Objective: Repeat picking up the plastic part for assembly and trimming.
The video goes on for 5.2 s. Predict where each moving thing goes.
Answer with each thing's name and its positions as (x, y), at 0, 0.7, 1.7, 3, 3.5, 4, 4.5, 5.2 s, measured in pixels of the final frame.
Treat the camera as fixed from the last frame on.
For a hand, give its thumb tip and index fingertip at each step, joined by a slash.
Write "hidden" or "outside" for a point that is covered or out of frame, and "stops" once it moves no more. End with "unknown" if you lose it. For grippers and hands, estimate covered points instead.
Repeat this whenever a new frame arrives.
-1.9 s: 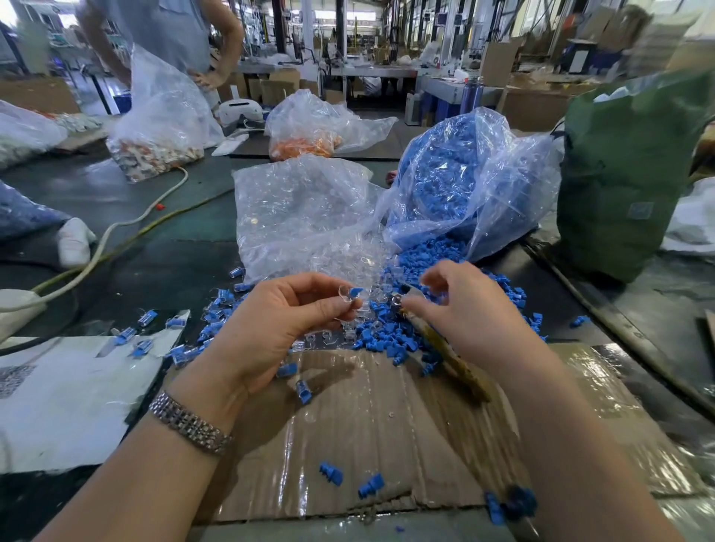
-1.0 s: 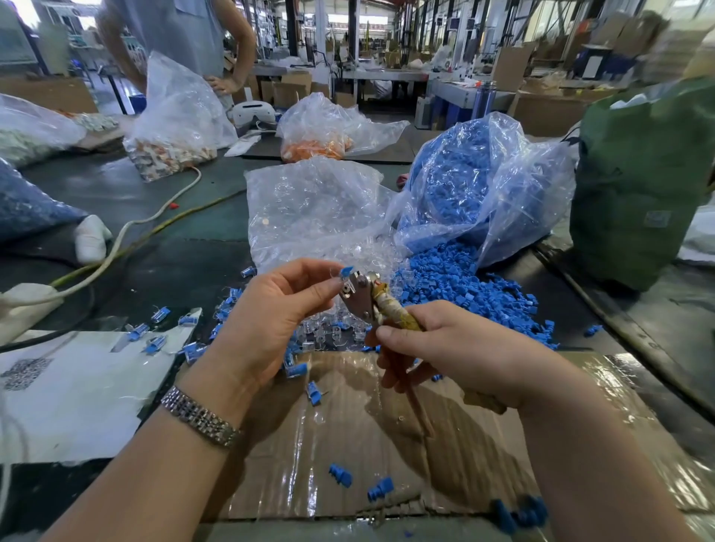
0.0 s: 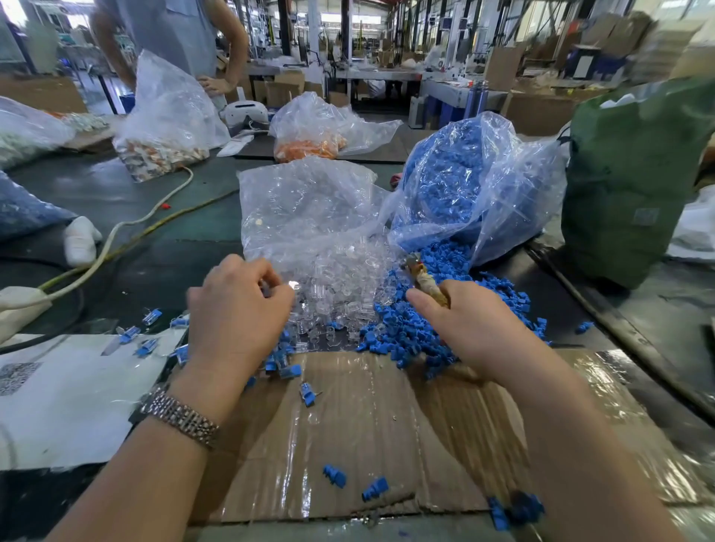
pliers with taped yellow handle: (431, 291) (429, 320) hidden hidden (436, 330) (417, 305) (394, 313) (390, 316)
clear plastic part: hidden hidden (361, 306) (364, 309) (354, 295) (335, 277) (344, 286) (345, 293)
blue plastic part: hidden hidden hidden (371, 306) (362, 293) (341, 274) (350, 283) (350, 290)
left hand: (278, 285)/(282, 292) (364, 334)/(362, 329) (365, 318)/(366, 309) (361, 318)/(373, 301) (354, 305)/(362, 293) (331, 289)/(338, 274) (345, 297)/(348, 282) (344, 301)/(350, 288)
right hand: (406, 289)/(436, 320) (410, 332)/(449, 318) (413, 320)/(409, 325) (377, 308)/(377, 307) (418, 342)/(457, 325) (396, 325)/(410, 349) (365, 325)/(383, 357) (362, 323)/(380, 362)

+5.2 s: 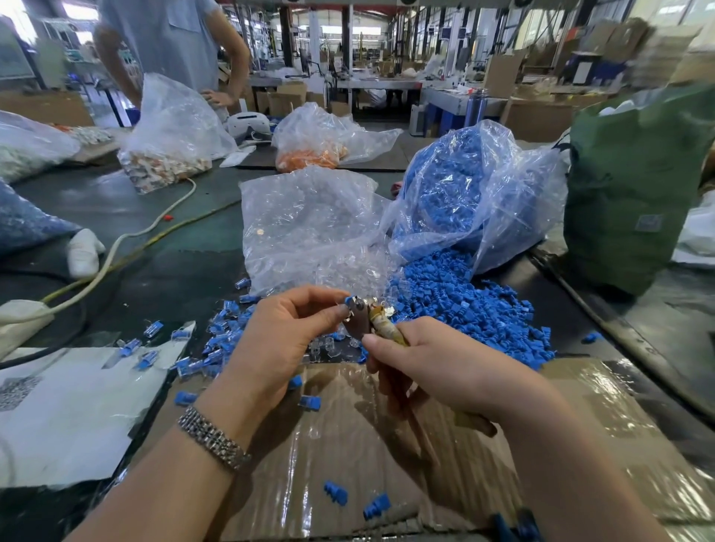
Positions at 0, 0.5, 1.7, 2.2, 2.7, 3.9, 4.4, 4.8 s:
pliers with taped yellow handle: (387, 332) (397, 324) (507, 363) (507, 363) (507, 363) (395, 327) (383, 329) (378, 324)
clear plastic part: (344, 305) (328, 297) hidden hidden hidden hidden hidden hidden
blue plastic part: (350, 302) (334, 294) hidden hidden hidden hidden hidden hidden
clear plastic part: hidden hidden (346, 322) (356, 315) (358, 313) (335, 291) (339, 300) (333, 295)
blue plastic part: hidden hidden hidden (372, 310) (366, 313) (339, 286) (344, 297) (340, 295)
left hand: (343, 313)/(350, 300) (332, 306)/(334, 293) (341, 320)/(346, 311) (348, 316)/(362, 314) (353, 328)/(365, 314) (332, 301)/(339, 284) (341, 307)/(346, 289) (335, 304)/(340, 286)
right hand: (362, 335)/(380, 375) (374, 318)/(397, 361) (373, 353)/(370, 349) (374, 311)/(373, 307) (369, 311)/(369, 312) (383, 353)/(390, 373) (359, 332)/(380, 374) (359, 321)/(368, 368)

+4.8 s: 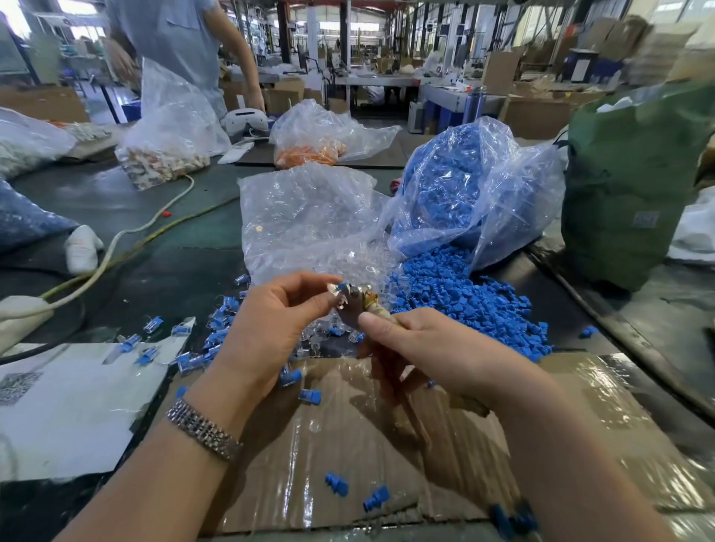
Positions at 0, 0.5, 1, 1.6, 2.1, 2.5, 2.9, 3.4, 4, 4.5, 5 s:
pliers with taped yellow handle: (379, 317) (447, 305) (428, 316) (523, 359) (523, 359) (523, 359) (429, 327) (446, 300) (387, 320) (380, 320) (444, 308)
clear plastic part: hidden hidden hidden (349, 306) (357, 309) (357, 302) (351, 297) (336, 284) (342, 290) (337, 292) hidden
blue plastic part: hidden hidden hidden hidden (364, 305) (365, 303) (358, 295) (342, 279) (348, 286) (344, 292) hidden
left hand: (335, 298)/(340, 281) (310, 315)/(311, 324) (327, 323)/(329, 325) (344, 304)/(360, 302) (352, 304)/(368, 309) (355, 316)/(366, 304) (345, 308)/(359, 293) (333, 294)/(340, 278) (342, 299)/(351, 283) (340, 299)/(347, 285) (307, 314)/(311, 320)
right hand: (359, 315)/(368, 362) (429, 303)/(464, 321) (409, 325)/(435, 305) (390, 305)/(387, 303) (369, 306)/(367, 306) (370, 304)/(367, 304) (416, 338)/(447, 322) (437, 317)/(450, 332) (367, 338)/(379, 360) (355, 321)/(373, 364) (426, 316)/(464, 316)

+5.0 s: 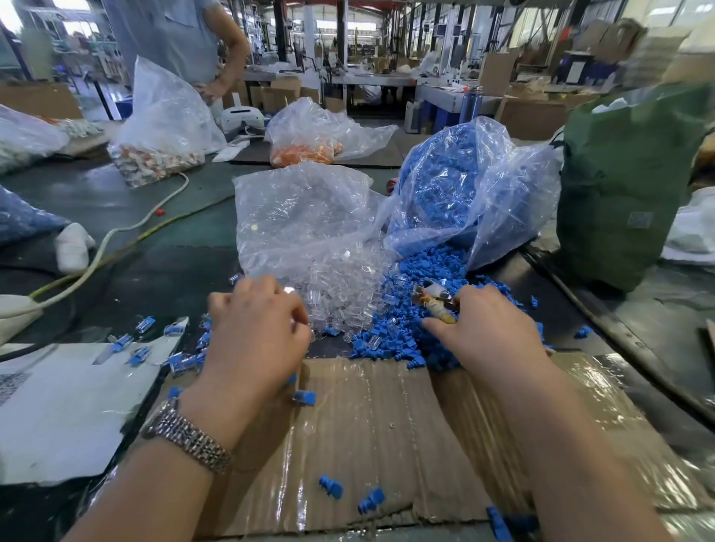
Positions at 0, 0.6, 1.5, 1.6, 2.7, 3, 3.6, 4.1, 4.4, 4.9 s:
pliers with taped yellow handle: (440, 308) (426, 320) (507, 356) (507, 356) (507, 356) (507, 356) (466, 346) (432, 338) (436, 314) (386, 319)
clear plastic part: hidden hidden (346, 319) (347, 320) (363, 315) (359, 310) (355, 311) (349, 303) (337, 292) (336, 285)
blue plastic part: hidden hidden hidden hidden (373, 309) (369, 306) (362, 309) (357, 301) (345, 290) (342, 281)
left hand: (302, 314)/(306, 320) (329, 309)/(325, 314) (344, 324)/(347, 315) (345, 328)/(346, 316) (353, 330)/(362, 314) (354, 329)/(364, 312) (352, 326)/(365, 309) (349, 316)/(362, 301) (337, 306)/(349, 291) (334, 298)/(343, 279)
right hand: (422, 316)/(460, 316) (396, 323)/(410, 308) (390, 341)/(389, 341) (386, 346)/(390, 344) (378, 313)/(382, 311) (374, 308)/(372, 306) (368, 307)/(367, 307) (415, 350)/(452, 330) (433, 335)/(454, 346) (370, 343)/(379, 371)

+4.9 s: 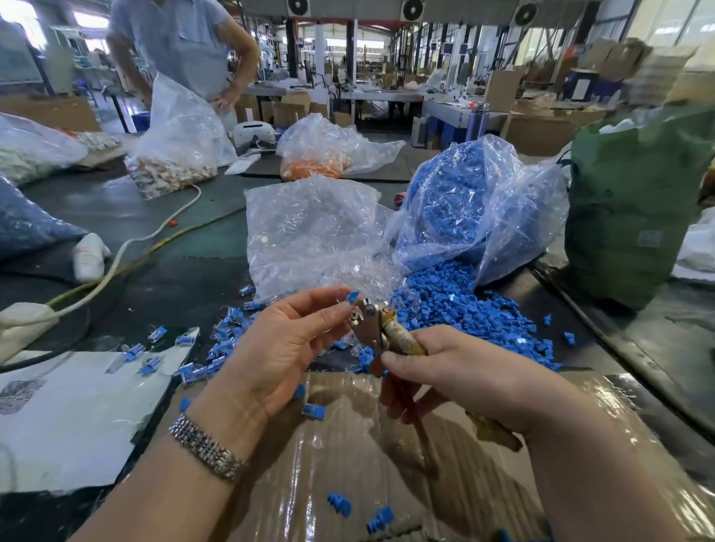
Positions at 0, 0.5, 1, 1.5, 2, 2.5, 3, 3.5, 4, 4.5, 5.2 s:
pliers with taped yellow handle: (399, 336) (389, 339) (442, 310) (436, 327) (522, 367) (522, 367) (522, 367) (473, 350) (444, 340) (402, 337) (386, 336)
clear plastic part: hidden hidden hidden hidden hidden (357, 328) (362, 331) (361, 324) (356, 316) (348, 303) (347, 306)
blue plastic part: hidden hidden hidden hidden hidden hidden (370, 327) (370, 326) (364, 314) (353, 298) (354, 307)
left hand: (345, 313)/(354, 294) (353, 318)/(359, 303) (290, 307)/(297, 309) (361, 347)/(374, 337) (358, 355)/(355, 359) (360, 346)/(361, 326) (361, 343)/(372, 327) (360, 339)/(369, 325) (354, 329)/(362, 318) (345, 313)/(349, 296) (352, 314)/(358, 301)
right hand: (381, 358)/(389, 387) (360, 340)/(377, 384) (412, 311)/(442, 344) (418, 336)/(436, 313) (390, 351)/(391, 344) (401, 327)/(398, 323) (376, 321)/(376, 316) (393, 306)/(403, 298) (440, 352)/(461, 358) (375, 351)/(395, 375) (358, 336)/(383, 369)

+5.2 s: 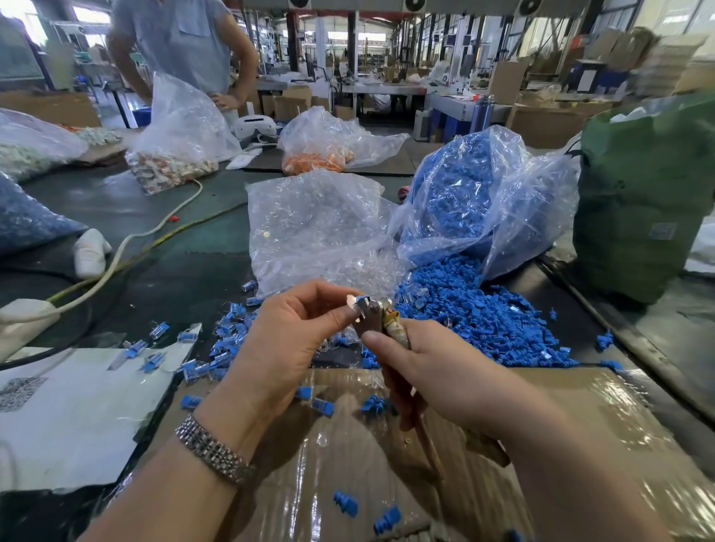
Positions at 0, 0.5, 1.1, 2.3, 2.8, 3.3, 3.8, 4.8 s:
pliers with taped yellow handle: (392, 332) (447, 305) (435, 330) hidden (454, 364) (454, 364) (454, 364) (444, 348)
clear plastic part: hidden hidden hidden (377, 332) (360, 313) (368, 313) (370, 312) (354, 300)
blue plastic part: hidden hidden hidden hidden (387, 312) (381, 301) (377, 314) (363, 300)
left hand: (357, 310)/(363, 297) (297, 312)/(307, 313) (382, 370)/(396, 361) (375, 337)/(376, 330) (357, 313)/(365, 306) (359, 314)/(366, 301) (368, 331)/(379, 312) (352, 317)/(354, 302)
right hand: (363, 332)/(389, 366) (419, 304)/(453, 325) (419, 337)/(434, 316) (402, 336)/(404, 335) (391, 315)/(391, 310) (391, 305)/(389, 300) (383, 315)/(380, 315) (439, 365)/(468, 363)

